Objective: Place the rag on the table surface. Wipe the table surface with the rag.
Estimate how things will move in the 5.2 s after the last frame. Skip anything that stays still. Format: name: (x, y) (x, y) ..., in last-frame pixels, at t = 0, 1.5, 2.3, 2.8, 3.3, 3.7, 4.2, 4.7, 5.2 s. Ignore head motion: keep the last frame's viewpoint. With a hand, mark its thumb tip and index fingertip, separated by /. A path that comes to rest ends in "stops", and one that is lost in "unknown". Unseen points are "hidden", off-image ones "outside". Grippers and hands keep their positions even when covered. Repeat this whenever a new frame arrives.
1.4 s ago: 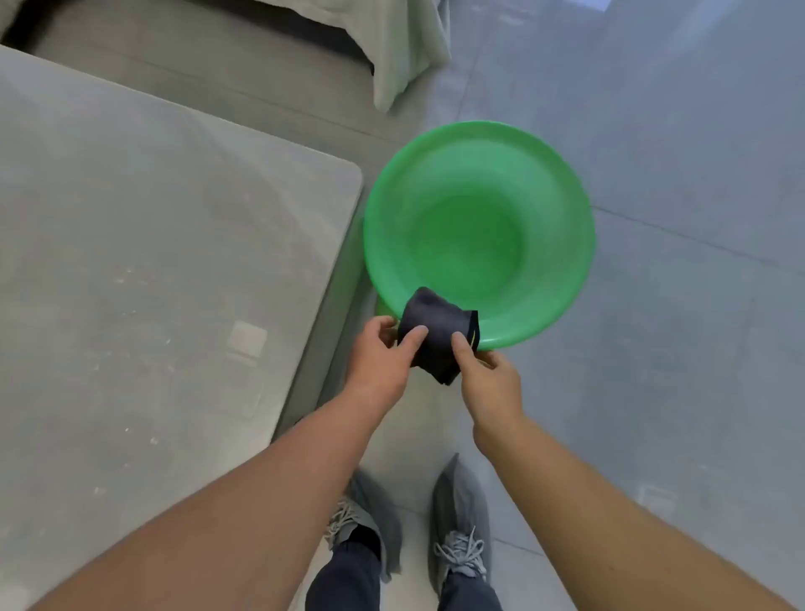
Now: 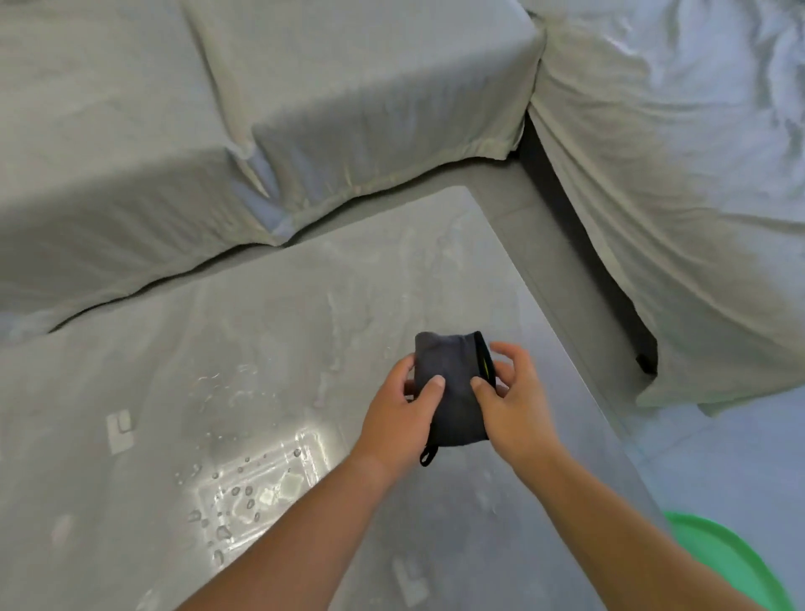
dark gray folded rag: (454, 388) (428, 207) (435, 217) (438, 275) (434, 317) (410, 317) (436, 325) (484, 299) (487, 289)
left hand: (440, 373)/(432, 349) (386, 295)/(348, 266) (410, 313)/(337, 269) (384, 300)/(341, 273) (384, 355)/(354, 320) (381, 355)/(347, 321) (380, 354)/(346, 321) (409, 387)/(381, 355) (424, 401)/(391, 362)
right hand: (476, 375)/(483, 345) (413, 221)/(413, 196) (423, 235)/(420, 205) (430, 300)/(424, 266) (432, 345)/(420, 312) (410, 344)/(392, 313) (439, 348)/(423, 318) (476, 319)/(475, 287) (475, 307)/(479, 274)

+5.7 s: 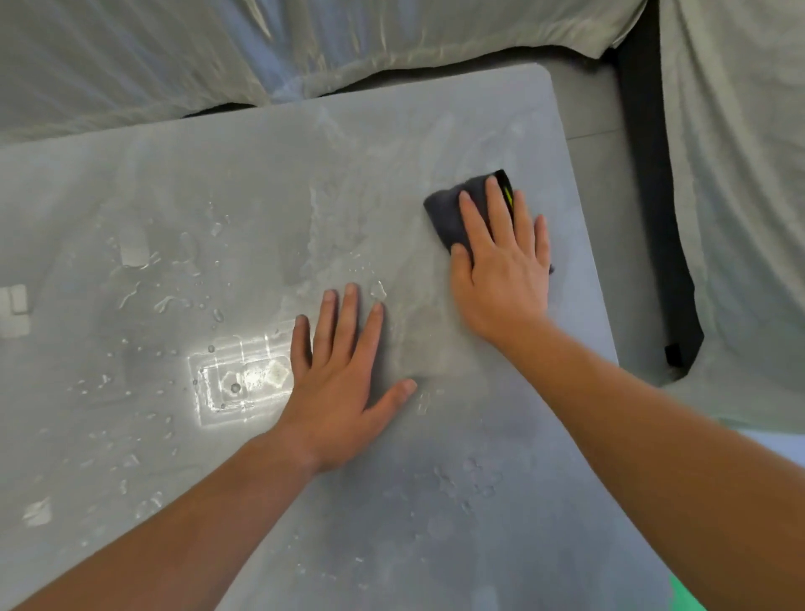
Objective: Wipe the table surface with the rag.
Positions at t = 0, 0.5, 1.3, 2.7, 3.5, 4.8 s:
dark gray folded rag: (475, 217) (512, 266) (506, 385) (473, 459) (575, 495) (503, 587)
left hand: (410, 375)/(376, 298) (394, 438)/(371, 362) (407, 452)/(385, 377) (437, 549)/(386, 443) (439, 529)/(386, 438) (420, 599)/(402, 500)
right hand: (460, 246)/(467, 198) (489, 286)/(507, 238) (491, 414)/(493, 361) (469, 499)/(458, 444) (553, 526)/(566, 472) outside/(494, 561)

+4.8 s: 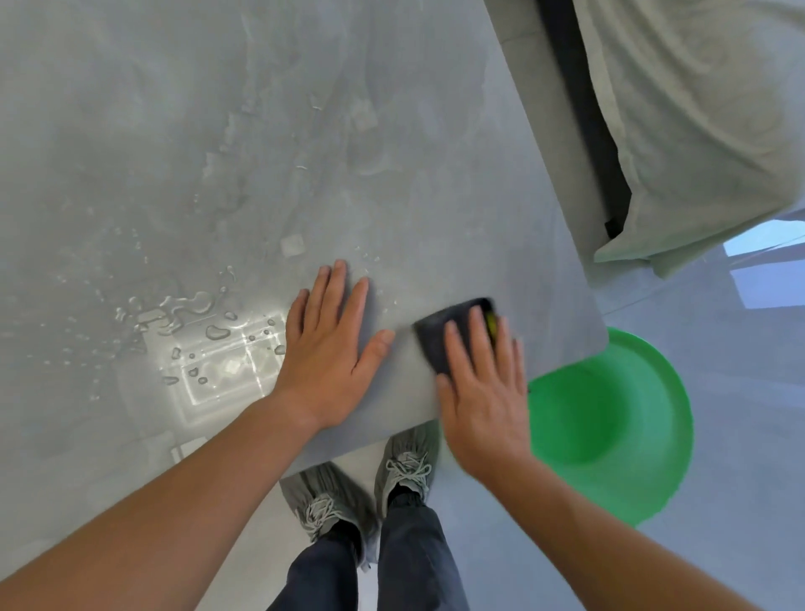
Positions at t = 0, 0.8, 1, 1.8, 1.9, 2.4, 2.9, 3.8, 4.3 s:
dark gray folded rag: (463, 341) (399, 232) (365, 288) (367, 147) (348, 169) (338, 133) (318, 64) outside outside
left hand: (386, 328)/(363, 273) (304, 316)/(292, 262) (295, 314)/(283, 257) (291, 308)/(284, 261) (278, 291)/(268, 246) (274, 181)/(234, 124) (279, 182)/(234, 122) (199, 103)/(161, 60) (188, 96)/(155, 53)
right hand: (444, 374)/(453, 324) (385, 262)/(389, 216) (360, 322)/(356, 276) (355, 175)/(361, 127) (338, 202)/(338, 154) (337, 167)/(331, 120) (310, 103)/(308, 58) outside outside

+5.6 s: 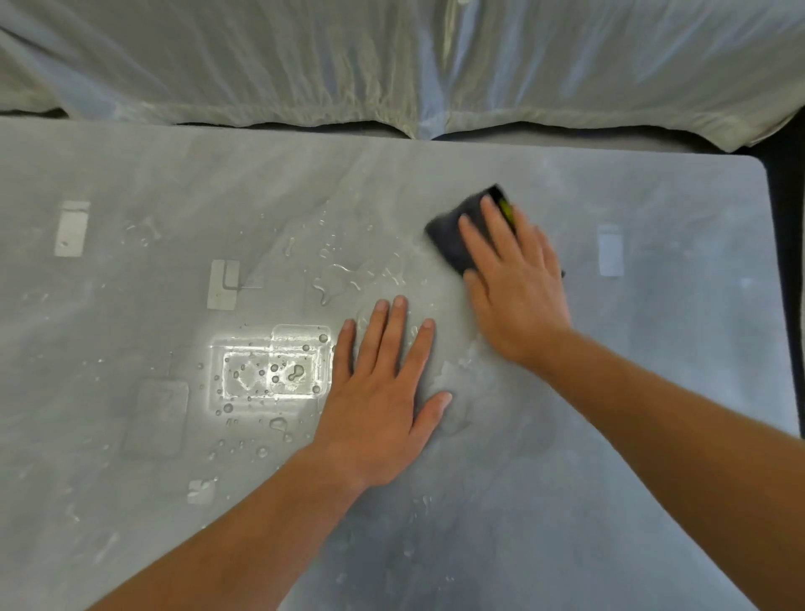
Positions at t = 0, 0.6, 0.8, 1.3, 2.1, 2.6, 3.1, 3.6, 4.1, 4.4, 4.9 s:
dark gray folded rag: (481, 234) (478, 311) (523, 266) (510, 322) (482, 447) (493, 478) (506, 538) outside (428, 607) outside (384, 564)
left hand: (443, 384)/(423, 318) (432, 410)/(410, 344) (413, 435)/(392, 370) (406, 444)/(387, 371) (387, 548)/(370, 461) (395, 596)/(372, 497) outside/(352, 549) outside/(338, 566) outside/(307, 554) outside/(297, 547) outside/(294, 542)
right hand: (472, 270)/(470, 219) (482, 349)/(470, 298) (501, 298)/(514, 247) (484, 355)/(502, 302) (477, 487)/(475, 427) (484, 519)/(484, 458) (496, 581)/(497, 518) outside/(514, 597) outside/(428, 584) outside outside/(377, 546)

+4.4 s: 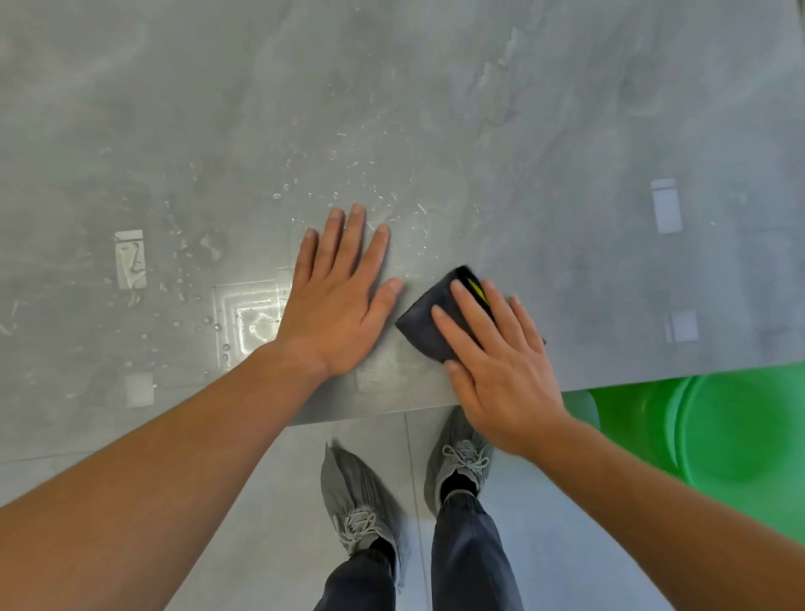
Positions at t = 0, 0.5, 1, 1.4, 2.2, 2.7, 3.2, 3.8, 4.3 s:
dark gray folded rag: (453, 315) (458, 232) (463, 173) (454, 143) (450, 21) outside outside outside outside
left hand: (396, 275)/(380, 218) (395, 273)/(377, 215) (405, 232)/(379, 186) (404, 182)/(364, 127) (369, 58)/(342, 13) (358, 36)/outside (356, 28)/outside (355, 24)/outside (312, 10)/outside
right hand: (450, 356)/(440, 307) (461, 271)/(448, 222) (469, 212)/(455, 167) (459, 183)/(439, 140) (438, 60)/(441, 8) (417, 19)/outside outside outside outside

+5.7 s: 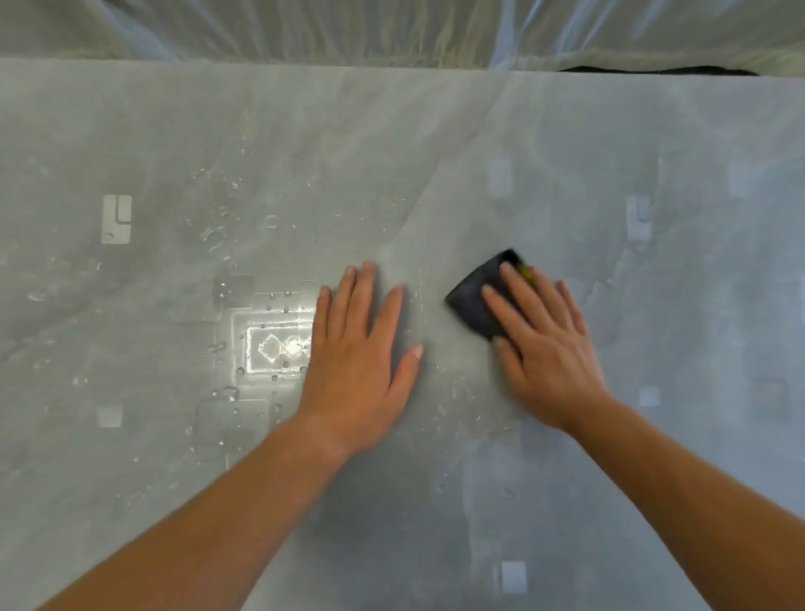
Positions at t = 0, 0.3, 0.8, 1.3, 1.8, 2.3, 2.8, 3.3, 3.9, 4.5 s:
dark gray folded rag: (499, 297) (470, 354) (468, 403) (465, 443) (478, 483) (459, 536) (394, 548) (403, 475) (413, 393) (388, 371)
left hand: (419, 340)/(401, 284) (413, 408)/(393, 340) (405, 422)/(388, 356) (415, 509)/(383, 430) (398, 530)/(377, 455) (393, 542)/(378, 454) (314, 498)/(301, 433) (300, 511)/(298, 432) (303, 510)/(297, 433) (287, 423)/(288, 374)
right hand: (497, 335)/(489, 287) (466, 395)/(460, 343) (469, 446)/(460, 396) (473, 482)/(460, 433) (485, 524)/(471, 472) (463, 579)/(456, 525) (387, 587)/(387, 534) (391, 511)/(396, 456) (389, 419)/(409, 369) (377, 408)/(380, 356)

